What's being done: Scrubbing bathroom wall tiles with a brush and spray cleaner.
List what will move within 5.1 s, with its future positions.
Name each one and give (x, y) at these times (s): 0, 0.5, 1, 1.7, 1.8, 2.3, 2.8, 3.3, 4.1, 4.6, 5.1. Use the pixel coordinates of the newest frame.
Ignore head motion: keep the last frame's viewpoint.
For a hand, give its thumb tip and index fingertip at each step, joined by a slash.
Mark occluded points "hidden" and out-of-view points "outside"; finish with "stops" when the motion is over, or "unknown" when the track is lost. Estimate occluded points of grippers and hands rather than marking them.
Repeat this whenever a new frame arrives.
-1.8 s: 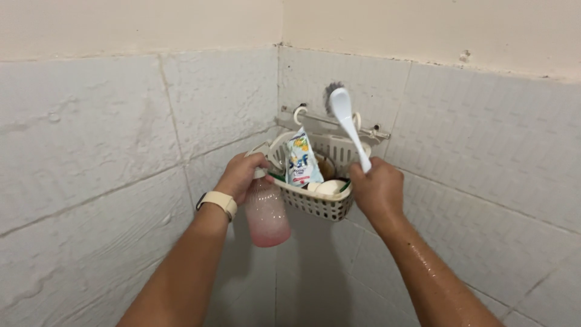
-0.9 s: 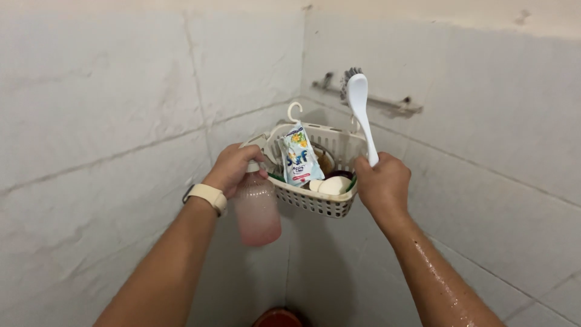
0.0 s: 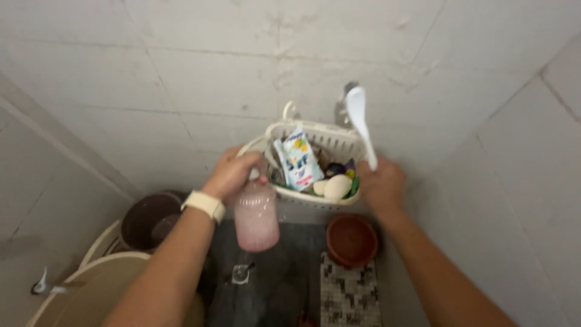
white plastic basket of toiletries: (316, 165) (315, 238) (345, 303) (324, 321) (323, 320) outside hidden hidden hidden hidden hidden
pink spray bottle: (256, 213) (266, 285) outside outside outside outside outside outside (494, 260) (489, 255) (480, 283)
white scrub brush: (361, 124) (350, 210) (378, 290) (341, 301) (342, 300) (421, 286) (492, 292) (536, 253) outside outside outside
left hand: (261, 160)/(267, 157) (271, 239)/(278, 232) (309, 296)/(314, 288) outside/(304, 322) outside/(300, 323) (347, 305)/(349, 292) (411, 299)/(424, 296) (514, 266)/(517, 266) outside unknown
right hand: (364, 162)/(368, 169) (356, 241)/(361, 251) (381, 321)/(385, 326) (350, 321)/(350, 312) (350, 320)/(351, 315) (418, 317)/(425, 324) outside (523, 308)/(511, 299) outside/(571, 284) outside outside

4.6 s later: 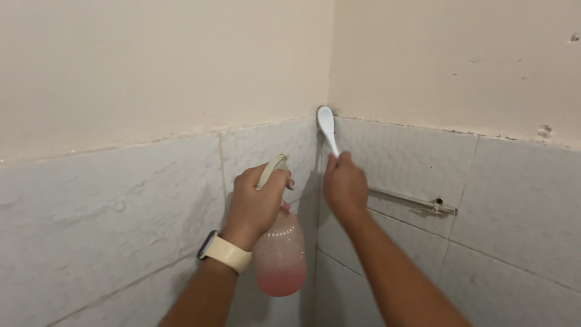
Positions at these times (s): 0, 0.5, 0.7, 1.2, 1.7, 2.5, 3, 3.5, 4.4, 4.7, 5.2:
pink spray bottle: (279, 245) (281, 255) (274, 254) (280, 251) (268, 274) (265, 289) (237, 314) (254, 293) (247, 284) (238, 307) (242, 326)
white scrub brush: (330, 134) (346, 152) (346, 163) (334, 172) (322, 219) (313, 219) (297, 193) (296, 184) (337, 146) (320, 218) (322, 251)
left hand: (282, 169)/(291, 180) (286, 179)/(294, 191) (280, 180)/(289, 191) (286, 177)/(288, 194) (280, 200)/(282, 216) (279, 218)/(276, 228) (244, 241)/(249, 244) (261, 220)/(267, 227) (251, 209)/(261, 215) (246, 230)/(255, 232) (256, 258)/(264, 263)
right hand: (330, 161)/(336, 173) (350, 176)/(355, 190) (352, 181)/(356, 197) (335, 189)/(338, 207) (320, 235)/(323, 250) (312, 235)/(309, 261) (301, 230)/(302, 236) (312, 211)/(312, 231) (336, 172)/(337, 196) (319, 233)/(318, 254) (323, 260)/(324, 280)

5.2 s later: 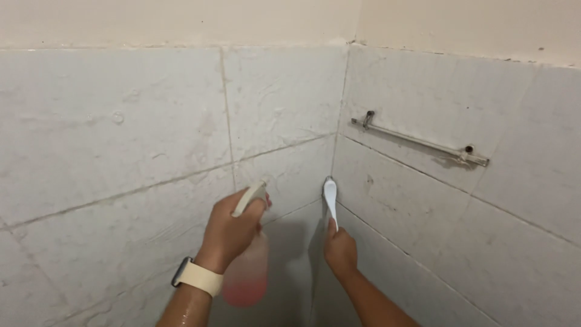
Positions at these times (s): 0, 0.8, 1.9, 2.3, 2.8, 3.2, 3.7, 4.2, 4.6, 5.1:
pink spray bottle: (246, 263) (264, 286) (208, 314) (189, 310) (197, 310) (186, 323) (190, 314) (216, 295) (248, 290) (257, 267)
white scrub brush: (331, 203) (330, 212) (259, 239) (229, 255) (257, 235) (262, 225) (271, 187) (311, 152) (317, 186) (331, 190)
left hand: (261, 200)/(270, 207) (271, 233)/(277, 237) (222, 259)/(225, 262) (200, 254)/(207, 253) (212, 255)/(219, 253) (206, 264)/(212, 257) (206, 255)/(211, 250) (226, 232)/(230, 232) (256, 226)/(259, 227) (265, 208)/(267, 206)
right hand: (332, 212)/(332, 230) (336, 227)/(325, 246) (267, 267)/(265, 275) (249, 276)/(246, 288) (269, 260)/(267, 267) (268, 244)/(267, 262) (272, 217)/(272, 237) (306, 177)/(305, 198) (314, 205)/(312, 223) (330, 204)/(325, 223)

